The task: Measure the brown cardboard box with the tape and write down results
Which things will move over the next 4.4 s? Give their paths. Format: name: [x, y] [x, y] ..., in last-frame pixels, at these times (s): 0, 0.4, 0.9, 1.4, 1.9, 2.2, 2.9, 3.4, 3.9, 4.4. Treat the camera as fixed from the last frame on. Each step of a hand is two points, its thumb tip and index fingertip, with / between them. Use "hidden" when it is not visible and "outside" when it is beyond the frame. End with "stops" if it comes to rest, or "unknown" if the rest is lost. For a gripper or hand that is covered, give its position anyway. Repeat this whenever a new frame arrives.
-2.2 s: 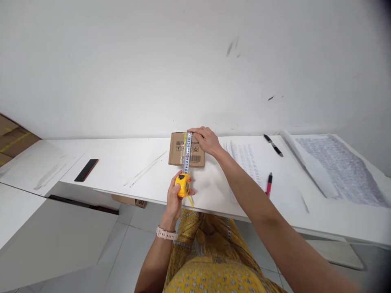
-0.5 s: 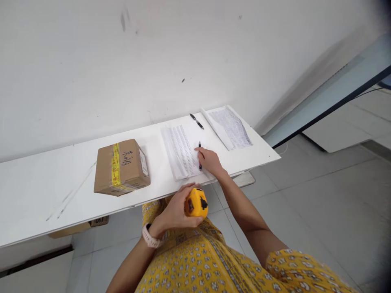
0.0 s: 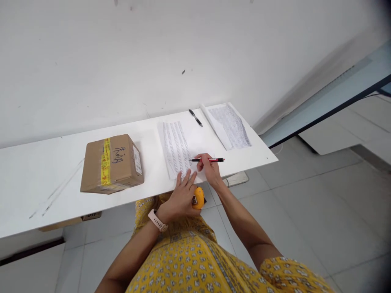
right hand: [204, 155]/[196, 160] [196, 158]/[198, 164] [193, 161]/[198, 166] [195, 162]/[201, 168] stops

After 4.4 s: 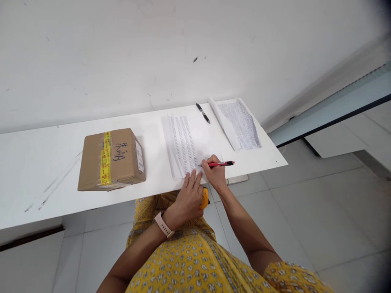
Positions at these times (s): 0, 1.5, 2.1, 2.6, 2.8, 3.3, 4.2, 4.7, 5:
brown cardboard box: [112, 160] [112, 160] [112, 160] [112, 160] [112, 160] [112, 160] [112, 160] [118, 172] [125, 171]
yellow tape measure: [205, 197] [92, 271] [98, 262] [95, 268] [97, 276] [57, 257] [30, 285] [26, 290] outside
red and black pen: [218, 164] [199, 168] stops
left hand: [201, 208]/[202, 190] [70, 290]/[108, 227] [79, 264]/[107, 227] [77, 269]/[105, 235] [81, 278]/[107, 236] [47, 275]/[57, 230] [11, 281]/[70, 245] [7, 287]/[68, 244] outside/[49, 252]
right hand: [204, 160]/[208, 167] [97, 127]/[113, 135] [101, 135]/[111, 140] [99, 139]/[105, 144] [96, 140]/[109, 148] [141, 150]/[137, 150] [150, 154]/[139, 147] [133, 178]/[125, 163] [151, 167]/[152, 146]

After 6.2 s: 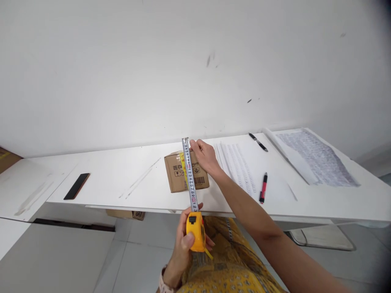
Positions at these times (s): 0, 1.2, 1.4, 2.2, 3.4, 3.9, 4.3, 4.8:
brown cardboard box: [186, 170] [186, 171] [179, 175] [181, 171] stops
yellow tape measure: [195, 231] [180, 238] [172, 238] [222, 222] [242, 160] stops
red and black pen: [263, 187] [263, 187] [263, 187] [263, 187] [292, 185] [281, 182] [284, 188] [285, 188]
left hand: [192, 235]/[197, 209] [174, 249]/[179, 217] [166, 253]/[169, 217] [228, 239]/[215, 192] [244, 203]/[254, 197] [259, 212]/[257, 197] [256, 209]/[260, 195] [257, 208]/[261, 196]
right hand: [191, 140]/[195, 153] [189, 145]/[194, 156] [187, 178]/[189, 183] [242, 201]/[242, 215] [281, 179]/[286, 179] [265, 176]/[261, 173] [261, 183]/[266, 186] [264, 184]/[271, 192]

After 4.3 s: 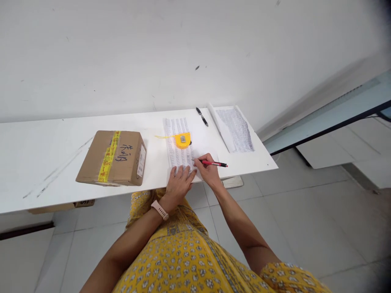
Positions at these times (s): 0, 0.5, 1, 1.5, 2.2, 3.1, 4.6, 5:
yellow tape measure: [183, 140] [183, 140] [183, 140] [183, 140] [183, 140] [183, 140] [175, 157] [145, 219]
red and black pen: [211, 163] [211, 163] [211, 163] [213, 163] [212, 163] [214, 163] [186, 153] [186, 153]
left hand: [191, 182]/[195, 170] [192, 181]/[195, 170] [192, 181]/[196, 171] [192, 181]/[196, 171] [192, 181]/[196, 171] [192, 181]/[196, 171] [175, 191]/[161, 167] [137, 213]/[150, 204]
right hand: [196, 160]/[199, 162] [198, 161]/[202, 167] [197, 161]/[202, 167] [197, 161]/[203, 167] [198, 161]/[203, 166] [199, 160]/[204, 166] [171, 165]/[174, 142] [156, 212]/[146, 201]

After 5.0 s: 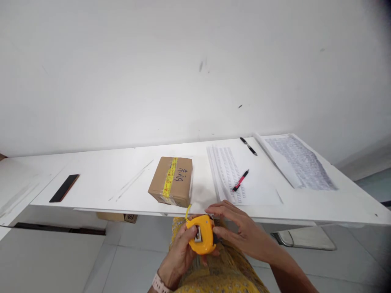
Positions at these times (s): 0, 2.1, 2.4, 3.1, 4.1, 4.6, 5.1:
yellow tape measure: [201, 234] [163, 243] [165, 235] [146, 235] [144, 221] [140, 212] [143, 218]
right hand: [214, 228]/[204, 214] [171, 158]/[179, 161] [171, 159]/[179, 161] [185, 165]/[192, 170] [214, 186]/[220, 196] [198, 183]/[201, 183] [202, 185]/[210, 193]

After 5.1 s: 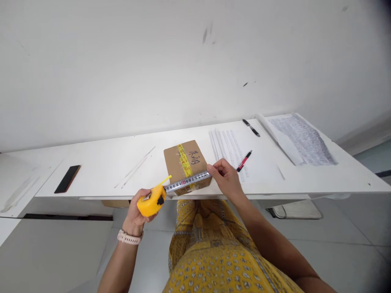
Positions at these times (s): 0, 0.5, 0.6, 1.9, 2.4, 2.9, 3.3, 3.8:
brown cardboard box: [186, 166] [186, 166] [186, 166] [195, 160] [194, 160] stops
yellow tape measure: [152, 201] [191, 242] [194, 245] [201, 206] [204, 205] [208, 203] [203, 202] [203, 203]
left hand: [149, 193]/[161, 194] [193, 231]/[192, 221] [197, 222]/[195, 223] [193, 180]/[191, 190] [194, 182]/[194, 192] [196, 183]/[198, 191] stops
right hand: [208, 166]/[215, 173] [211, 179]/[225, 182] [209, 180]/[223, 182] [205, 143]/[204, 145] [204, 146]/[194, 146] [196, 143]/[197, 148] [195, 140]/[199, 146] [196, 138]/[199, 145]

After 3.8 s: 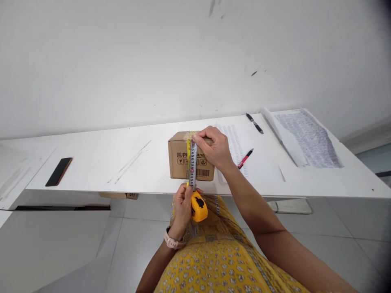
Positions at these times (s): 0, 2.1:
brown cardboard box: [191, 157] [201, 144]
yellow tape measure: [199, 207] [239, 193]
left hand: [191, 185]/[195, 191] [246, 176]/[239, 155]
right hand: [195, 136]/[198, 143] [267, 166]/[259, 162]

